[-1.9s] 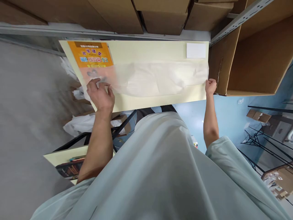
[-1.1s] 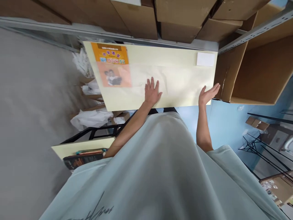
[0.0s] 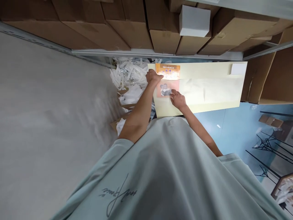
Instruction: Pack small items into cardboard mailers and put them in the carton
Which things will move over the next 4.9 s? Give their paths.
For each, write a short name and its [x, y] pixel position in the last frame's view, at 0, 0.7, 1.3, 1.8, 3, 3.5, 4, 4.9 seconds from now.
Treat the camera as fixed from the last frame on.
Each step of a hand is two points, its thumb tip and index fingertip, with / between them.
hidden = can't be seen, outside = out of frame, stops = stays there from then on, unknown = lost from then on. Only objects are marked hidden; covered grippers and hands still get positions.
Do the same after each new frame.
orange paperback book: [168, 79] [160, 67] [168, 92] [167, 93] [190, 91] [190, 91] [209, 89] [204, 91]
translucent white wrapping sheet: [198, 91] [200, 94] [199, 91] [199, 93] [210, 91] [208, 91] [222, 91] [214, 90]
left hand: [164, 74]/[156, 70] [154, 74]/[142, 72] [161, 89]/[159, 88] [155, 94]/[154, 96] [183, 96]/[179, 91] [185, 92]/[182, 92] [212, 93]/[211, 93] [198, 93]/[195, 93]
right hand: [171, 98]/[169, 96] [173, 93]/[178, 80] [176, 92]/[176, 92] [173, 102]/[173, 98] [200, 94]/[198, 95] [195, 95]/[194, 92] [210, 92]/[206, 92] [206, 96]/[206, 93]

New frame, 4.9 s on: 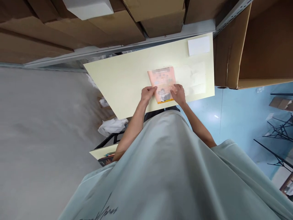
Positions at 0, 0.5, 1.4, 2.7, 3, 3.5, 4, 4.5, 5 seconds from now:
orange paperback book: [163, 84] [144, 88] [164, 84] [107, 81] [102, 81] stops
translucent white wrapping sheet: [176, 81] [157, 86] [163, 83] [106, 80] [101, 79] stops
left hand: [156, 88]/[153, 89] [140, 91]/[137, 91] [156, 90]/[153, 89] unknown
right hand: [170, 90]/[172, 85] [150, 100]/[147, 93] [174, 86]/[177, 85] [122, 83]/[123, 83] [97, 92]/[103, 90] [91, 149]/[96, 141] [119, 199]/[121, 190] [140, 195]/[140, 192] [142, 199]/[142, 198]

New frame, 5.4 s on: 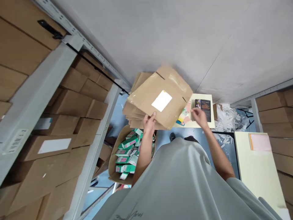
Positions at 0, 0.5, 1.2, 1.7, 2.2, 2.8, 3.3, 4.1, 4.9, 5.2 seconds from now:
cardboard mailer box with white label: [161, 97] [235, 134] outside [291, 189] outside outside outside outside [285, 180] [285, 184]
left hand: [156, 112]/[153, 113] [219, 122]/[215, 118] [278, 165]/[278, 160] [283, 170]/[281, 165] outside/[290, 169] outside/[292, 180] outside outside/[289, 179] [283, 169]/[279, 163] [285, 174]/[279, 165]
right hand: [191, 111]/[190, 112] [264, 159]/[264, 157] outside outside/[291, 215] outside outside outside outside [289, 196]/[283, 199] [285, 197]/[283, 202]

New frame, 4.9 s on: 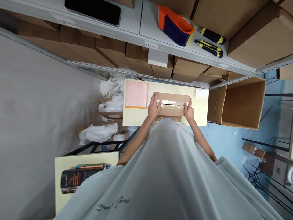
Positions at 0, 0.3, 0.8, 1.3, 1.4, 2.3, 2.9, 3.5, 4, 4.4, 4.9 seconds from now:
orange and blue tape dispenser: [176, 26] [176, 26] [176, 26] [176, 26] [176, 26] [173, 25] [176, 98] [179, 110] [178, 110] [179, 114] [183, 101]
left hand: [161, 101]/[159, 93] [167, 100]/[161, 92] [166, 101]/[162, 93] [164, 101]/[161, 94] [164, 101]/[161, 93] [181, 68]/[178, 53] [176, 112]/[171, 107] [173, 101]/[170, 96] [172, 101]/[170, 102] [165, 103]/[163, 104] [158, 100]/[157, 103]
right hand: [186, 103]/[190, 99] [187, 105]/[192, 101] [186, 106]/[189, 99] [187, 105]/[189, 99] [186, 105]/[188, 99] [180, 40]/[181, 29] [178, 111]/[174, 103] [177, 119]/[174, 112] [178, 117]/[177, 116] [181, 120]/[182, 121] [185, 107]/[191, 107]

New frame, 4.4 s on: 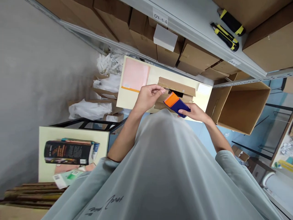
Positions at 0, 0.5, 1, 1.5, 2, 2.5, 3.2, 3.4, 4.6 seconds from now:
orange and blue tape dispenser: [177, 105] [183, 92] [177, 93] [173, 93] [177, 95] [189, 100] [200, 105] [199, 96] outside
left hand: [164, 90]/[162, 91] [157, 86]/[155, 89] [154, 86]/[153, 88] [155, 89]/[155, 89] [159, 89]/[157, 89] [156, 89]/[155, 89] [154, 89]/[154, 89] [154, 89]/[154, 89] [175, 64]/[174, 49]
right hand: [177, 111]/[179, 113] [185, 99]/[191, 100] [176, 97]/[184, 100] [171, 96]/[181, 100] [171, 100]/[180, 103] unknown

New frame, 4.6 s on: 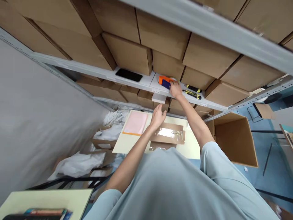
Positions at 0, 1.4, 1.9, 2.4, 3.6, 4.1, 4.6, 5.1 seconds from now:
cardboard mailer box with white label: [167, 134] [170, 127] [168, 135] [169, 128] [168, 131] [169, 129] [169, 130] [170, 132]
left hand: [165, 111]/[163, 103] [152, 130]/[151, 124] [153, 134]/[155, 140] [154, 125]/[155, 127] [153, 129]/[152, 129] [154, 142]/[152, 130] [158, 144]/[160, 142] [156, 145]/[156, 137]
right hand: [171, 86]/[170, 81] [185, 135]/[186, 131] [179, 141]/[180, 139] [185, 131]/[183, 130] [185, 133]/[182, 135] [179, 122]/[181, 117] [181, 117]/[180, 120] [182, 119]/[186, 115]

